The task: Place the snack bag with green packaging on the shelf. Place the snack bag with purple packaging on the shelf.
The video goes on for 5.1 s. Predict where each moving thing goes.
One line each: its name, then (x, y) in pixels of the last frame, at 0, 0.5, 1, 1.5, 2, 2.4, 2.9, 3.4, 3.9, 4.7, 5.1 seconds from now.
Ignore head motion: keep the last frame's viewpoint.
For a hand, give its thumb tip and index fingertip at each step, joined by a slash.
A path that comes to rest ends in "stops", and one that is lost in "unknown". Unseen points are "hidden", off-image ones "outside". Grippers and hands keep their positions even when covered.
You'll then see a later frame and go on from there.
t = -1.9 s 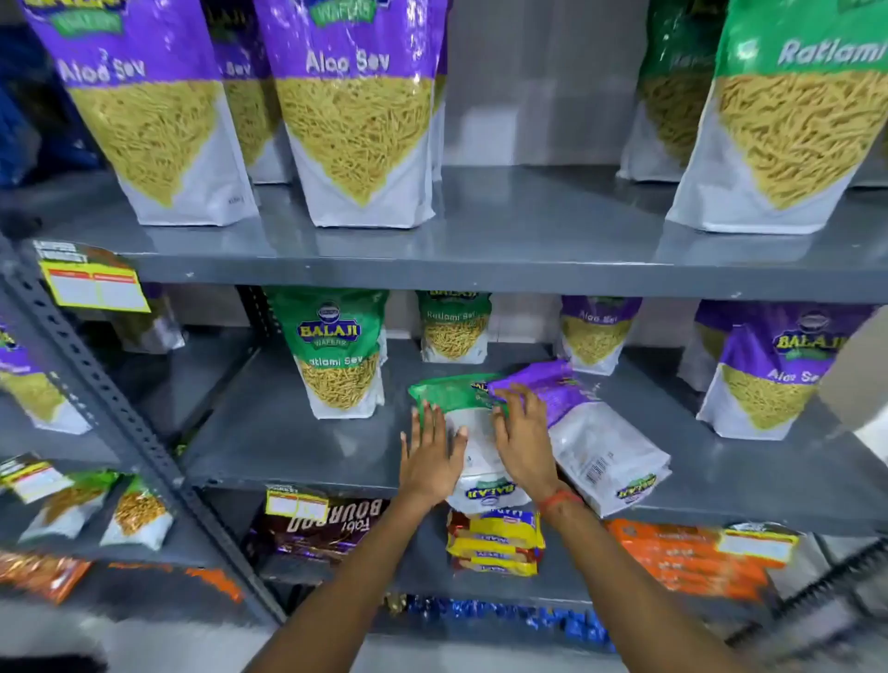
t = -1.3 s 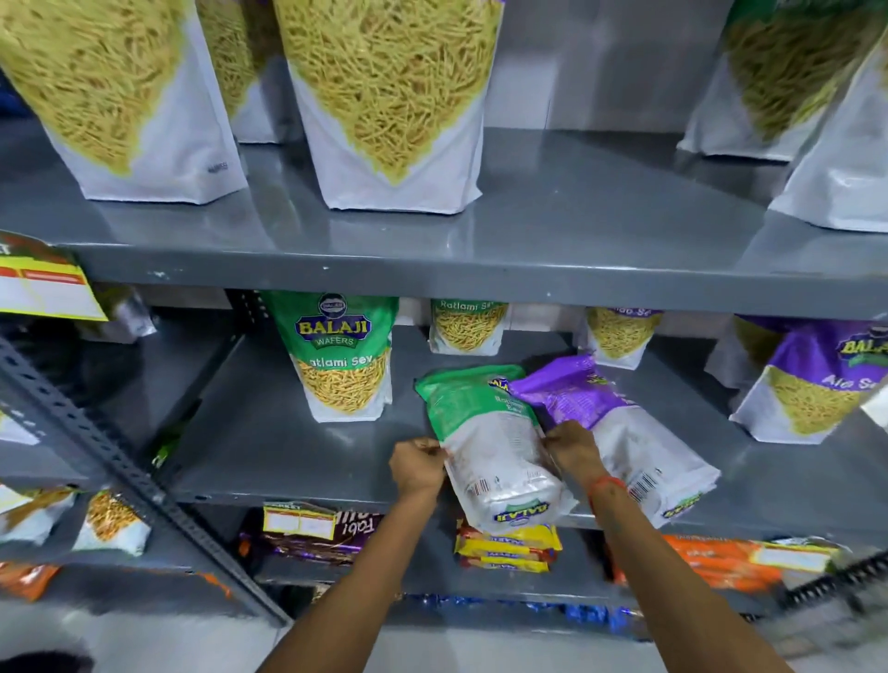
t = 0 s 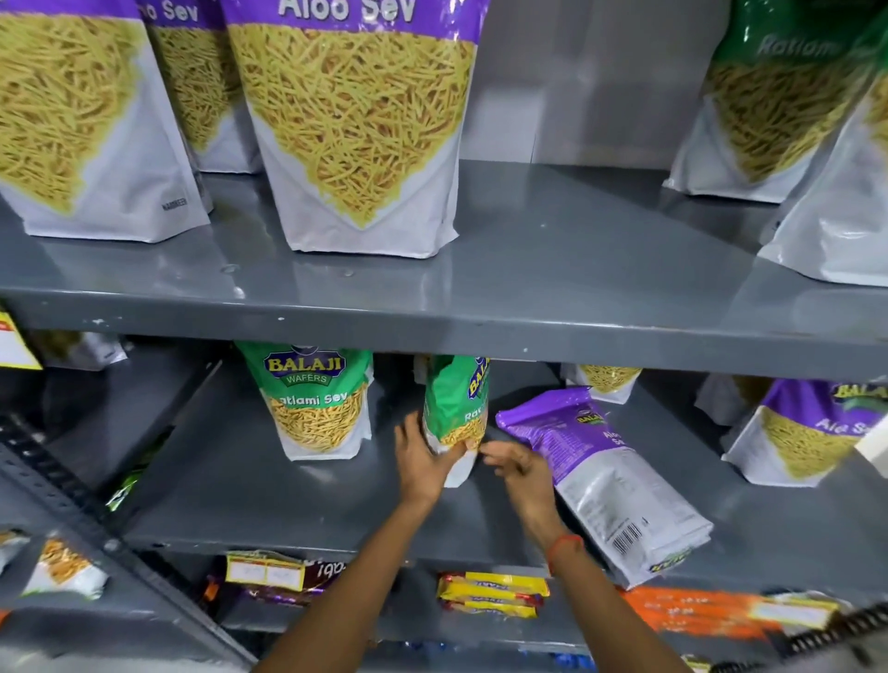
purple Aloo Sev snack bag: (605, 482) (605, 482) (607, 478) (602, 478) (646, 425) (658, 422) (649, 423) (655, 415) (729, 413) stops
purple Aloo Sev snack bag: (809, 430) (809, 430) (809, 430) (809, 430) (809, 430) (809, 430) (809, 430) (809, 430) (809, 430) (875, 478) (875, 498)
left hand: (473, 448)/(427, 416) (431, 441)/(412, 420) (556, 481)/(526, 441) (572, 498)/(570, 505) (588, 421)/(583, 424) (674, 482)/(642, 459) (653, 453)/(609, 423) (636, 450)/(592, 403) (786, 467)/(726, 419) (878, 559)/(844, 528) (870, 521)/(790, 460)
right hand: (505, 471)/(483, 452) (468, 462)/(490, 419) (570, 451)/(583, 423) (658, 474)/(650, 488) (701, 416)/(693, 419) (687, 459)/(681, 452) (682, 487)/(676, 458) (654, 464)/(668, 429) (826, 486)/(869, 466) outside outside

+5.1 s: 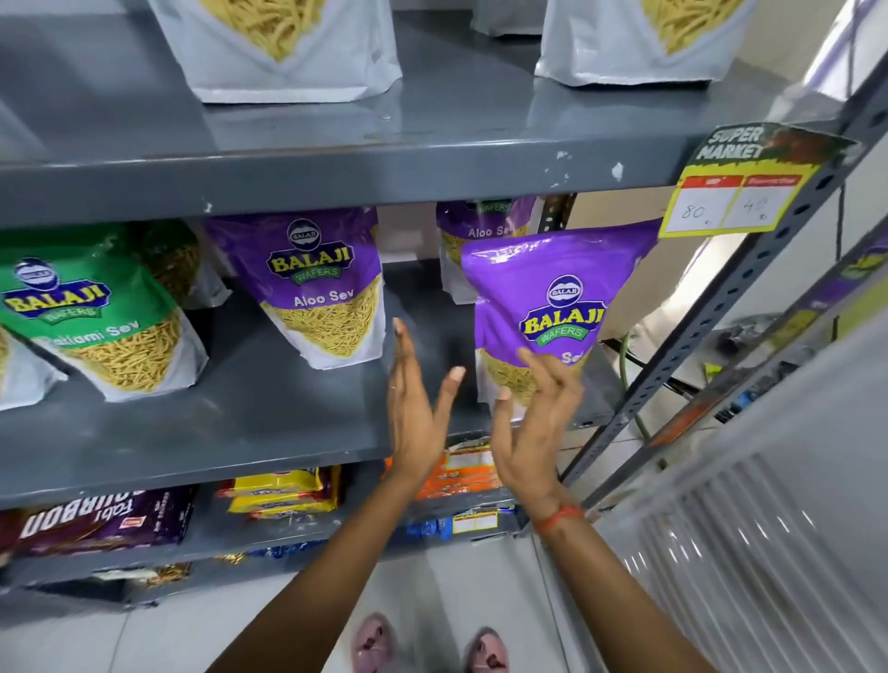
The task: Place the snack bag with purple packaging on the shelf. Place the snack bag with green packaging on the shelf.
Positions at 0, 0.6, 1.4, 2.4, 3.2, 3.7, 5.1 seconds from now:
green Ratlami Sev snack bag: (94, 312) (94, 312) (94, 312) (117, 319) (75, 381) outside outside
purple Aloo Sev snack bag: (314, 282) (329, 297) (347, 342) (422, 346) stops
green Ratlami Sev snack bag: (19, 368) (19, 368) (19, 368) (19, 368) (19, 368) (19, 368) outside
left hand: (459, 364)/(402, 321) (321, 352)/(306, 347) (322, 430)/(316, 405) (117, 372)/(67, 346) (57, 462)/(47, 441) outside outside
right hand: (510, 384)/(527, 345) (368, 356)/(378, 321) (383, 436)/(393, 398) (167, 373)/(201, 338) (141, 447)/(162, 423) outside outside

